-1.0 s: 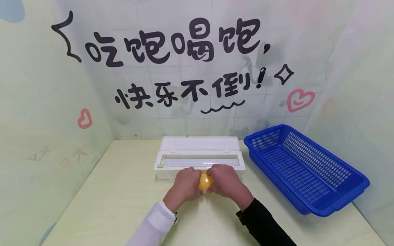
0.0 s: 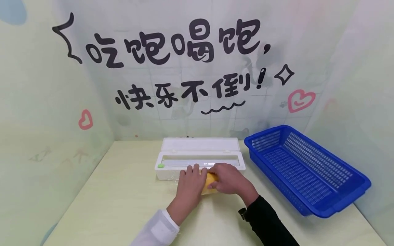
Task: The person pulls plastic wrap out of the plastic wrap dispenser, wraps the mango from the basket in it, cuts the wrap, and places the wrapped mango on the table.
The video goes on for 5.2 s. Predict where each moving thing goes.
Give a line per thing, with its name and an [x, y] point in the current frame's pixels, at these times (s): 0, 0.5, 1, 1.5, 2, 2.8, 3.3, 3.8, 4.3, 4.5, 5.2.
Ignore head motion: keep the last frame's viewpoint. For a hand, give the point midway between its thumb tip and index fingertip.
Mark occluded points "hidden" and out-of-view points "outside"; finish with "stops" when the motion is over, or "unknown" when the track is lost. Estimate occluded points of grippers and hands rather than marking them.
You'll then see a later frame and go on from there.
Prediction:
left hand: [194, 181] [193, 178] [192, 179] [192, 182] [194, 185] [194, 185] [197, 185] [196, 180] [195, 183] [195, 184] [194, 190]

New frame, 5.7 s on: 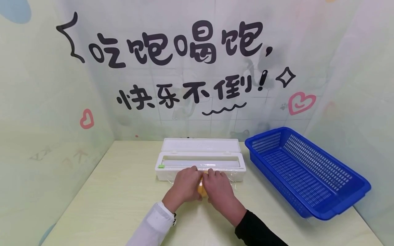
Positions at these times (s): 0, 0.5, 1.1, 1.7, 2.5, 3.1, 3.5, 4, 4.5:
left hand: [196, 190] [196, 189] [196, 190] [194, 187] [197, 185] [195, 185] [195, 182] [197, 178] [193, 180]

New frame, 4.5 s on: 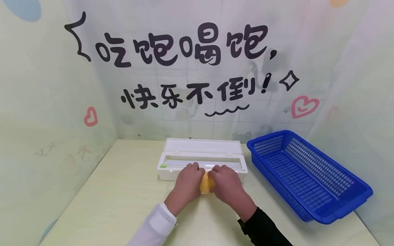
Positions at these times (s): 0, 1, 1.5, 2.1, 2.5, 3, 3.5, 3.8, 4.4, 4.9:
left hand: [195, 181] [195, 182] [195, 186] [197, 188] [198, 184] [196, 187] stops

